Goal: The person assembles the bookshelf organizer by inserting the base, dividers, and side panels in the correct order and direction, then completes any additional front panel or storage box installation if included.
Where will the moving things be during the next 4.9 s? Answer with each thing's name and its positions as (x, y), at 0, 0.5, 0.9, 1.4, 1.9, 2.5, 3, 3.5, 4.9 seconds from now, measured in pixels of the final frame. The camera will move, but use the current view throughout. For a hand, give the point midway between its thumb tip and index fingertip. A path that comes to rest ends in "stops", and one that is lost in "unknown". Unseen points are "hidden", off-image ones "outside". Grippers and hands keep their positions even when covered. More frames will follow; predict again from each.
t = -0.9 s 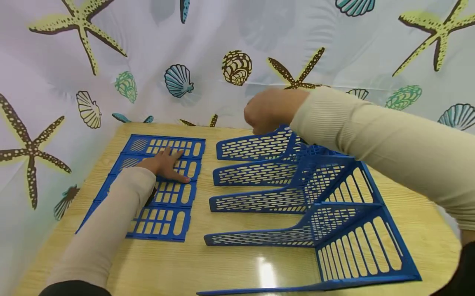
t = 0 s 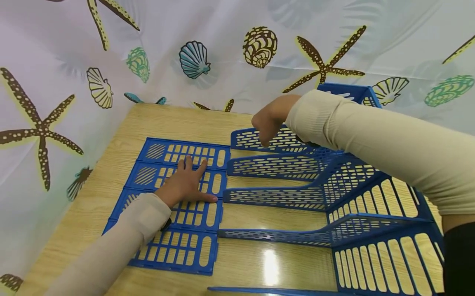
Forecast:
right hand: (266, 142) (265, 141) (264, 139) (262, 143) (255, 155) (257, 170) (256, 170) (254, 172) (258, 200)

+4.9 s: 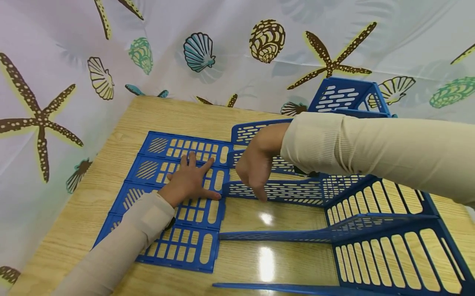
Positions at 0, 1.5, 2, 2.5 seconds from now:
blue file rack frame with dividers: (332, 187) (331, 180) (329, 179) (322, 177)
right hand: (263, 197) (280, 232) (274, 233) (262, 267)

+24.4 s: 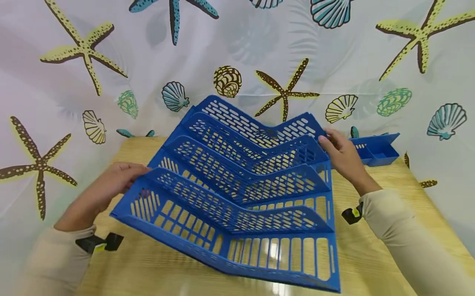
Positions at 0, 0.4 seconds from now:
blue file rack frame with dividers: (256, 191) (230, 198)
flat blue slotted panel: (178, 204) (164, 169)
left hand: (159, 171) (152, 139)
right hand: (316, 135) (316, 188)

